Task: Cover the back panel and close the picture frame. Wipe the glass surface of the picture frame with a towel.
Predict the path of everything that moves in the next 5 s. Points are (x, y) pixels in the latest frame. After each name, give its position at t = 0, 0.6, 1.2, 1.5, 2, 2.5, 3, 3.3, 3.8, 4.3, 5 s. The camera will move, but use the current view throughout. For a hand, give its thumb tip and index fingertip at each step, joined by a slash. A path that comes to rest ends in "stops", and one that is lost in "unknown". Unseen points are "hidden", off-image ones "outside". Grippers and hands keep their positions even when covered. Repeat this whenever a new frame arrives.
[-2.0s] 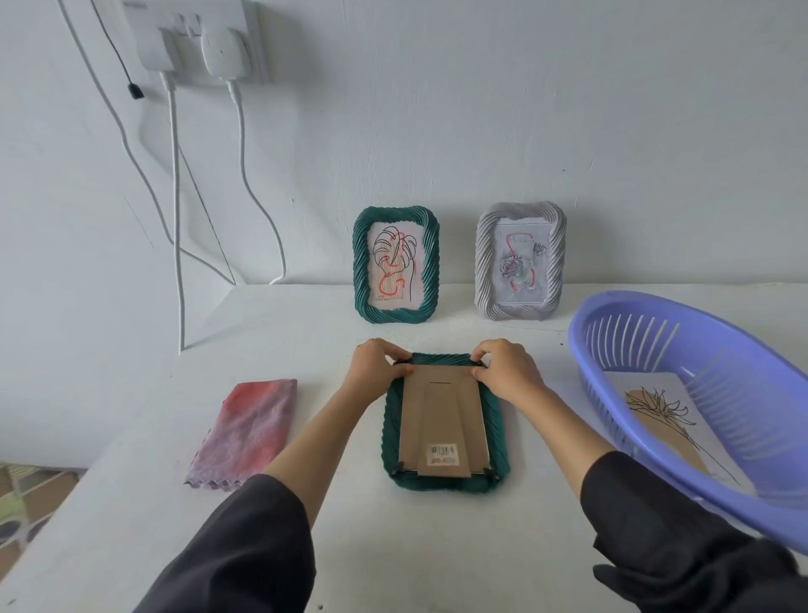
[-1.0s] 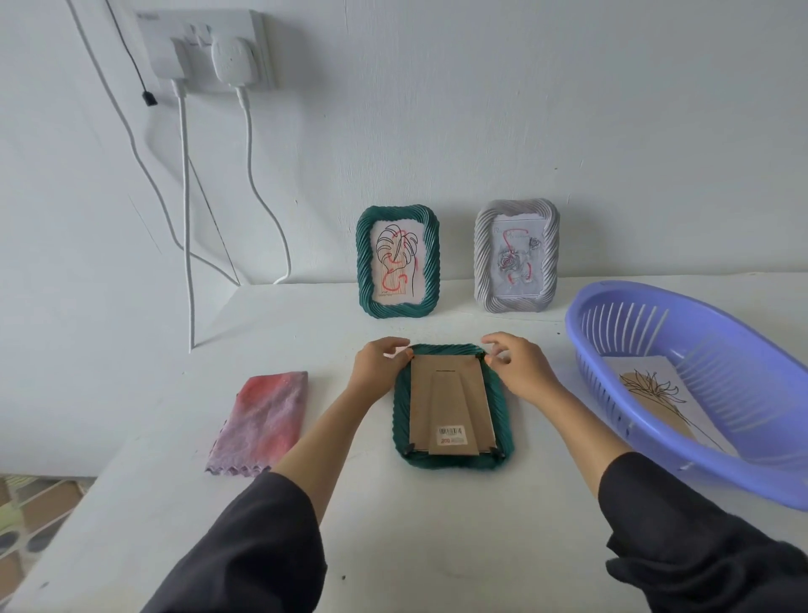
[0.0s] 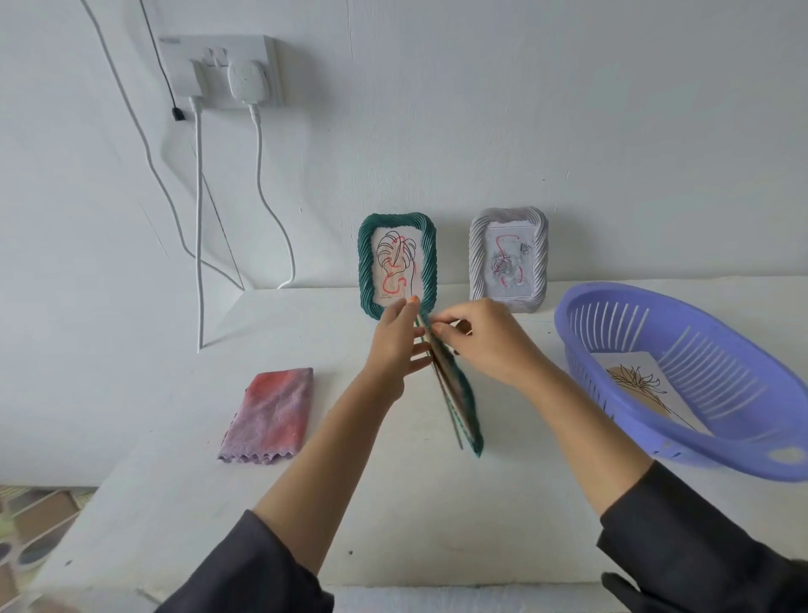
green picture frame with cat drawing: (452, 383) (433, 406) stops
pink and purple cloth: (270, 416) (270, 416) (270, 416) (267, 415) (350, 400) (472, 321) (450, 425) (447, 377) (437, 386) (452, 376) (435, 391)
left hand: (419, 303)/(419, 301) (392, 377)/(387, 353) (376, 364)/(357, 348) (330, 393)/(265, 367) (363, 346)/(356, 358) (399, 355)/(389, 341) (388, 372)/(388, 352) stops
right hand: (433, 321)/(422, 320) (465, 393)/(470, 362) (467, 394)/(473, 363) (467, 394)/(473, 363) (441, 370)/(462, 337) (476, 328)/(471, 310) (466, 425)/(415, 425) (456, 384)/(413, 364) (449, 392)/(406, 378) (473, 378)/(428, 356) (449, 397)/(401, 396)

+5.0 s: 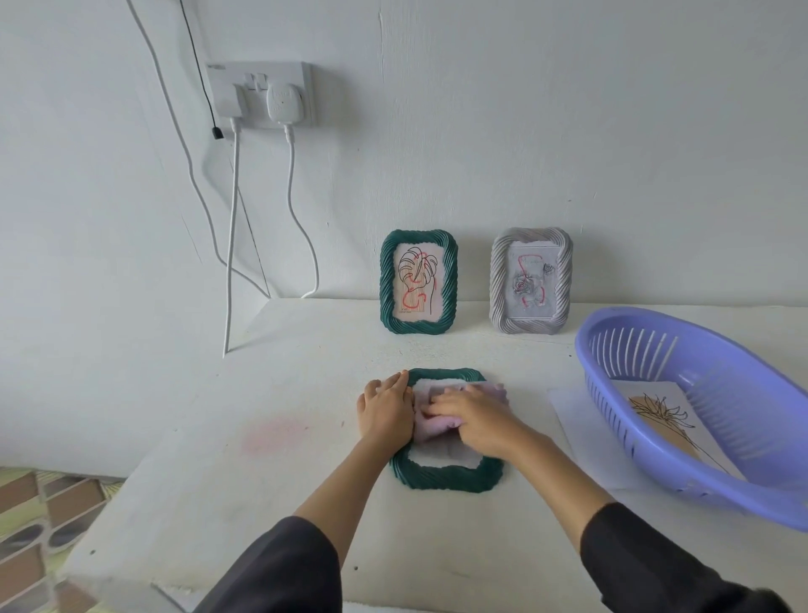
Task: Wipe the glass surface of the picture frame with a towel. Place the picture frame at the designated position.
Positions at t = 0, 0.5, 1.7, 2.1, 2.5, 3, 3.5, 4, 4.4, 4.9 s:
green picture frame with cat drawing: (447, 430) (450, 456) (446, 428) (440, 395) (324, 290) (314, 277) stops
pink and purple cloth: (449, 409) (465, 377) (299, 407) stops
left hand: (404, 385)/(404, 367) (488, 360)/(444, 330) (394, 390)/(378, 388) (395, 385)/(388, 375) (294, 299)/(292, 285) (290, 284)/(288, 272) (296, 303)/(294, 285) (298, 306)/(287, 283) (333, 270)/(333, 243) (383, 311)/(393, 267)
right hand: (463, 417)/(415, 412) (469, 357)/(445, 355) (470, 418)/(491, 424) (462, 390)/(474, 373) (349, 305)/(349, 295) (340, 291)/(343, 280) (339, 309)/(340, 295) (335, 310)/(349, 298) (398, 285)/(400, 269) (443, 299)/(457, 253)

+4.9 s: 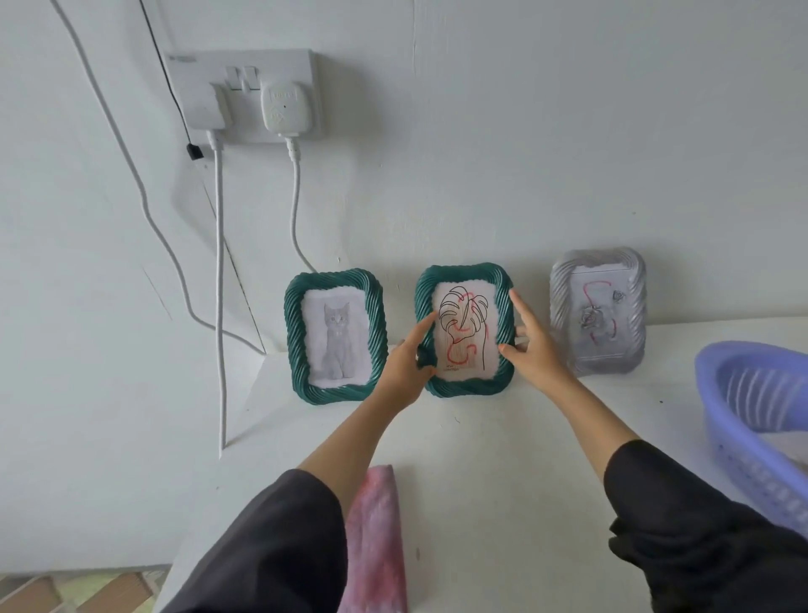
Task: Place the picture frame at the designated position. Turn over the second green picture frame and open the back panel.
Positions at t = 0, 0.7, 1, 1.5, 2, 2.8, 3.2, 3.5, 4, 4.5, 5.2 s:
green picture frame with plant drawing: (465, 330) (572, 404) (646, 486) (552, 517) (554, 525) (554, 520) (554, 518) (563, 523) (594, 548) (599, 551) (568, 525)
brown cardboard back panel: hidden hidden hidden (590, 548) (588, 554) (580, 533) (583, 534) (602, 547) (662, 606) (664, 611) (611, 559)
paper with black leaf line drawing: (465, 330) (565, 402) hidden hidden hidden hidden hidden hidden hidden hidden hidden
left hand: (428, 369)/(433, 311) (515, 446)/(523, 394) (555, 410)/(544, 385) (494, 493)/(483, 450) (477, 466)/(469, 439) (494, 442)/(495, 443) (494, 442)/(491, 438) (510, 482)/(506, 473) outside/(569, 599) outside (521, 520)/(515, 512)
right hand: (501, 347)/(513, 288) (611, 393)/(612, 332) (632, 458)/(609, 392) (596, 539)/(574, 505) (585, 563)/(565, 524) (571, 440)/(569, 445) (576, 433)/(563, 439) (623, 495)/(595, 491) outside/(645, 600) outside (616, 513)/(593, 478)

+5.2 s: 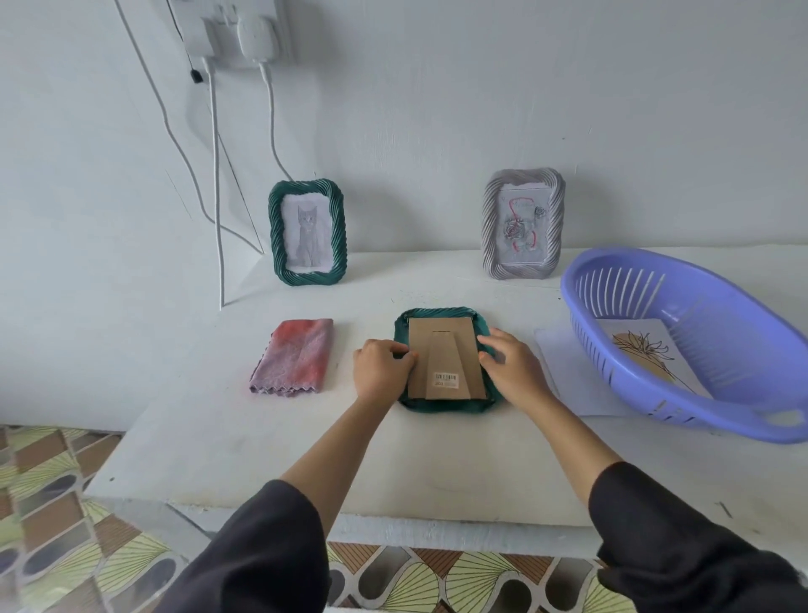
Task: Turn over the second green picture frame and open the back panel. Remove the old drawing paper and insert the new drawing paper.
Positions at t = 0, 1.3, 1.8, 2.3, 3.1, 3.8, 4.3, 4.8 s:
brown cardboard back panel: (444, 358) (445, 352) (415, 351) (357, 353) stops
paper with black leaf line drawing: hidden hidden (449, 358) (449, 358) (449, 358) (485, 314) (588, 357) (594, 378)
paper with tan flower drawing: (649, 355) (649, 355) (649, 355) (649, 355) (649, 355) (634, 325) (652, 333) (671, 342)
left hand: (411, 352)/(412, 351) (421, 341)/(406, 335) (385, 338)/(379, 331) (324, 348)/(330, 347) (418, 357)/(402, 346) (449, 320)/(450, 313) (551, 358)/(551, 348) (576, 348)/(551, 341)
right hand: (480, 354)/(475, 335) (484, 354)/(476, 334) (478, 356)/(472, 339) (478, 357)/(471, 341) (478, 357)/(470, 341) (591, 356)/(595, 331) (626, 311)/(638, 301) (585, 343)/(614, 347)

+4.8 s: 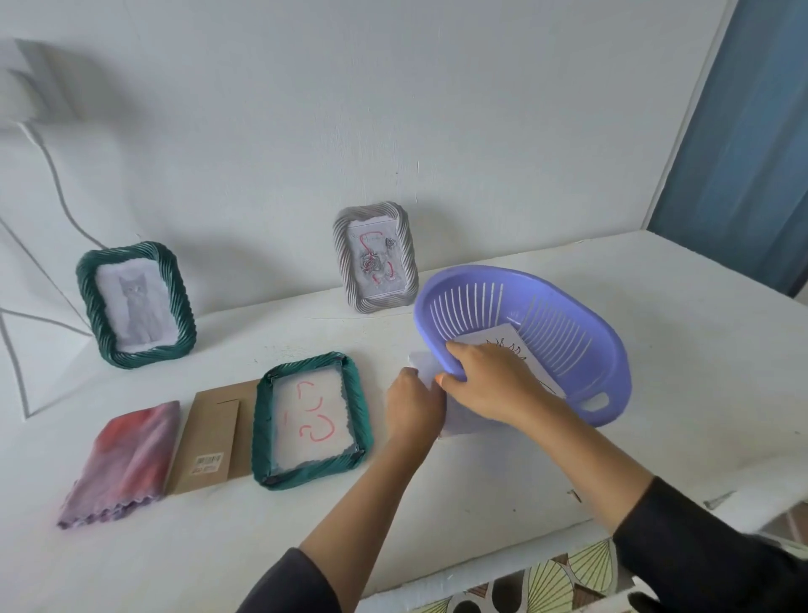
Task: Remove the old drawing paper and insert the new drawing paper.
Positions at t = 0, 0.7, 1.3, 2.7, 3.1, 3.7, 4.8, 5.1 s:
brown cardboard back panel: (215, 436) (215, 436) (215, 436) (215, 436) (215, 436) (229, 426) (197, 385) (303, 406)
paper with tan flower drawing: (510, 350) (507, 363) (382, 307) (280, 425) (277, 424) (267, 427) (239, 435) (221, 474)
left hand: (435, 373)/(417, 369) (447, 337)/(436, 317) (406, 294)/(414, 324) (281, 415)/(274, 399) (279, 413)/(274, 398) (222, 429)/(193, 411) (174, 374)/(154, 342) (285, 394)/(270, 375)
right hand: (435, 371)/(460, 369) (536, 382)/(549, 365) (415, 316)/(430, 338) (336, 411)/(339, 384) (335, 408)/(339, 382) (335, 408)/(339, 382) (332, 394)/(337, 374) (330, 380)/(331, 367)

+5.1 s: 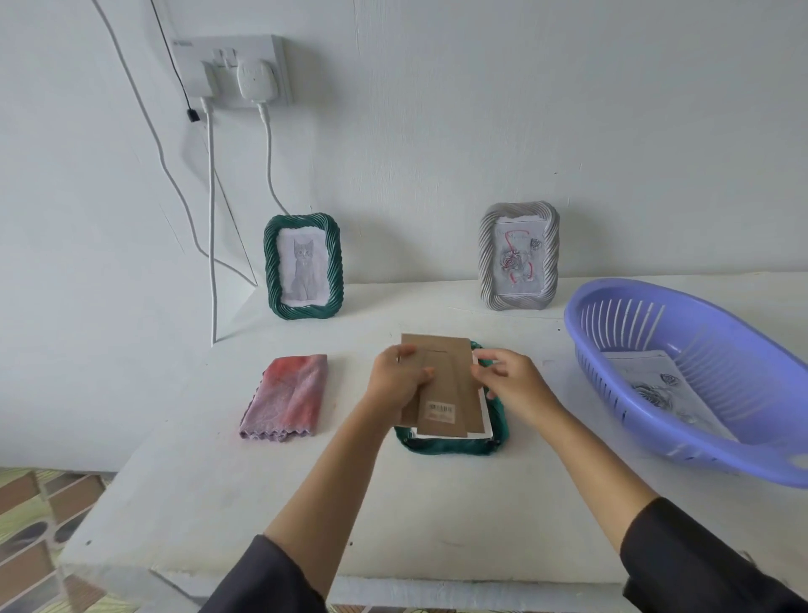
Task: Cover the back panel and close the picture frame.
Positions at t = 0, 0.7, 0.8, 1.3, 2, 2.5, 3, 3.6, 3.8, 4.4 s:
left hand: (430, 370)/(414, 349) (443, 370)/(418, 359) (444, 371)/(422, 362) (442, 373)/(412, 365) (442, 371)/(410, 376) (442, 369)/(414, 381) (441, 372)/(413, 382) (441, 373)/(410, 378) (440, 375)/(410, 378) (406, 396)/(397, 393)
right hand: (472, 366)/(470, 354) (487, 380)/(475, 374) (488, 380)/(483, 379) (483, 377)/(476, 365) (481, 376)/(477, 361) (480, 376)/(480, 360) (481, 380)/(477, 368) (479, 373)/(482, 368) (470, 370)/(478, 378) (484, 403)/(498, 409)

